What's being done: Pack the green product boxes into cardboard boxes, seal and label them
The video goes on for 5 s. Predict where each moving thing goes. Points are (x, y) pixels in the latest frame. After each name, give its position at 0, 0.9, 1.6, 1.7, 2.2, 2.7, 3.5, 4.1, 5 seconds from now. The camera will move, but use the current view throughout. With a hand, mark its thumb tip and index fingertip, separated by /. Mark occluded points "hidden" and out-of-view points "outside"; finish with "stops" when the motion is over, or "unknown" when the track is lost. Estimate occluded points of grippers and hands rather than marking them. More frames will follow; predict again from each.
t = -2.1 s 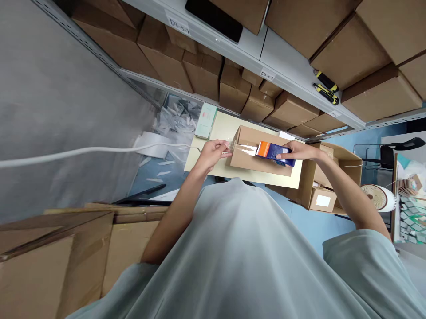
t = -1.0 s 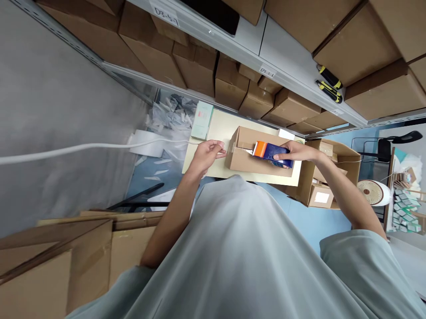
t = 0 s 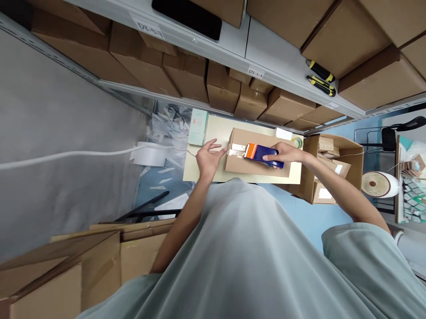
long cardboard shipping box: (256, 155) (254, 156) (245, 154) (245, 154) (245, 154) (242, 153) (256, 151) (255, 153) (260, 153)
blue and orange tape dispenser: (264, 155) (282, 156) (313, 162) (316, 162) (320, 159) (310, 160) (305, 162) (309, 157) (284, 59)
left hand: (227, 149)/(220, 142) (259, 171)/(244, 141) (255, 165)/(238, 139) (254, 166)/(237, 139) (261, 165)/(234, 139) (258, 164)/(233, 140) (292, 168)/(288, 147) (291, 168)/(291, 148) (277, 89)/(276, 54)
right hand: (262, 163)/(271, 162) (280, 164)/(280, 162) (317, 165)/(314, 165) (319, 166)/(316, 166) (322, 164)/(321, 167) (309, 165)/(311, 168) (303, 168)/(305, 168) (307, 162)/(310, 163) (287, 70)/(290, 63)

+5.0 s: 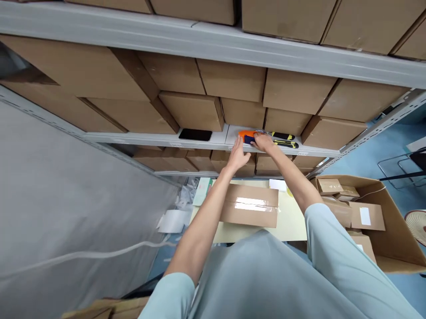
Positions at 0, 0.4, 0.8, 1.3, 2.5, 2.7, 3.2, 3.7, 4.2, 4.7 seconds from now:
long cardboard shipping box: (248, 206) (248, 206) (245, 203) (247, 205) (250, 204) (246, 200) (246, 192) (248, 208) (249, 213) (247, 213)
left hand: (249, 155)/(243, 137) (247, 177)/(240, 160) (268, 205)/(265, 192) (240, 197)/(228, 185) (230, 197)/(230, 190) (202, 200)/(209, 190) (217, 221)/(215, 214) (209, 213)/(216, 213) (224, 210)/(223, 204) (223, 214)/(219, 205)
right hand: (252, 143)/(255, 137) (264, 156)/(267, 146) (268, 199)/(279, 189) (277, 197)/(278, 191) unknown

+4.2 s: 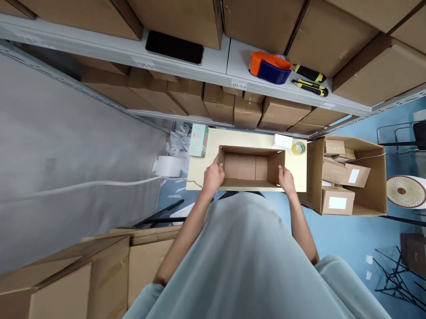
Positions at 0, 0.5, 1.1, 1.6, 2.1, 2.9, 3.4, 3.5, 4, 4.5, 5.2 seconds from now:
long cardboard shipping box: (251, 167) (250, 168) (207, 236) outside outside outside stops
crumpled white paper ball: hidden hidden hidden hidden hidden hidden hidden (94, 234) (157, 270) (140, 296) (140, 296)
left hand: (224, 162)/(222, 156) (224, 166)/(218, 156) (169, 299)/(161, 286) outside outside outside outside outside outside outside outside
right hand: (278, 163)/(278, 173) (277, 165)/(283, 176) (232, 212)/(233, 203) outside/(145, 306) outside (55, 308)/(42, 305) outside/(52, 307) (32, 317)/(39, 304) outside outside outside/(24, 317)

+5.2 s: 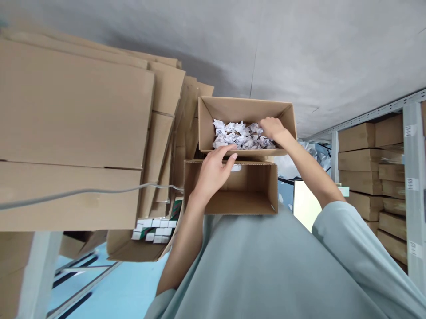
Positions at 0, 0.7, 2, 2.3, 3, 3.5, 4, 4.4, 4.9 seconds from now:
long cardboard shipping box: (231, 187) (231, 187) (231, 187) (231, 187) (231, 187) (232, 180) (253, 200) (305, 231) (325, 242)
crumpled white paper ball: (265, 133) (232, 189) stops
crumpled white paper ball: hidden hidden (256, 125) (258, 164) (316, 242) stops
left hand: (235, 155)/(238, 148) (232, 152)/(237, 148) (225, 147)/(230, 145) (223, 147)/(229, 144) (213, 160)/(219, 153) (197, 174)/(207, 167) (231, 212)/(246, 201) (322, 251)/(343, 246) (361, 258)/(376, 258)
right hand: (263, 134)/(261, 128) (263, 177)/(257, 166) (256, 130)/(254, 115) (256, 177)/(250, 168) (254, 187)/(252, 176) (273, 190)/(272, 188) (303, 230)/(300, 227) (360, 288)/(347, 280) (361, 305)/(347, 295)

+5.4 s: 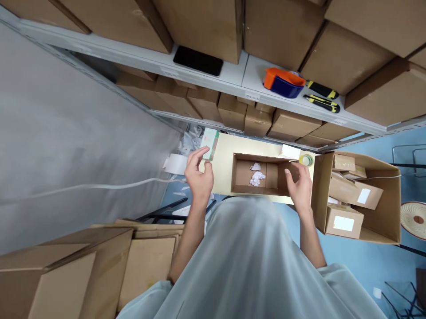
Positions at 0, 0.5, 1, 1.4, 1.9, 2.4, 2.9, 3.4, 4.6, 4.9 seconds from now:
long cardboard shipping box: (264, 175) (263, 177) (263, 177) (263, 177) (263, 177) (263, 177) (263, 177) (263, 177) (231, 203) (172, 268)
green product box: (209, 143) (205, 144) (209, 146) (212, 148) (268, 179) (261, 172) (260, 174) (200, 191) stops
left hand: (207, 162)/(210, 149) (206, 158)/(190, 148) (208, 160)/(201, 153) (197, 172)/(187, 152) (245, 188)/(259, 171) (245, 178)/(252, 169) (243, 178)/(250, 171) (247, 174)/(253, 166) (192, 252)/(190, 239) outside
right hand: (288, 170)/(289, 164) (211, 140)/(209, 133) (216, 147)/(212, 136) (228, 146)/(214, 120) (287, 188)/(289, 171) (277, 181)/(278, 171) (274, 182)/(276, 171) (279, 179)/(280, 170) (262, 186)/(264, 183) (195, 248)/(202, 239)

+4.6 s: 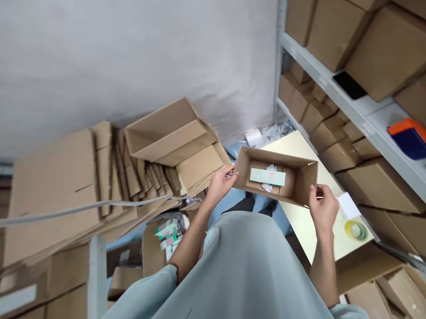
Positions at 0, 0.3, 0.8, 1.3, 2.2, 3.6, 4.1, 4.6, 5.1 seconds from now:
long cardboard shipping box: (275, 177) (214, 172) (162, 170) (154, 160) stops
handful of crumpled white paper: hidden hidden hidden hidden hidden (187, 143) (182, 163) (185, 152) (185, 152)
left hand: (237, 172)/(240, 167) (176, 182)/(180, 179) (126, 190)/(134, 185) (122, 181)/(126, 174) (123, 150)/(123, 142) (127, 151)/(132, 145) stops
right hand: (313, 185)/(312, 188) (248, 167)/(251, 170) (189, 157)/(196, 159) (179, 143)/(189, 145) (141, 116)/(150, 119) (156, 145)/(146, 139) (159, 159)/(152, 150) (146, 135)/(146, 129) (164, 152)/(160, 149)

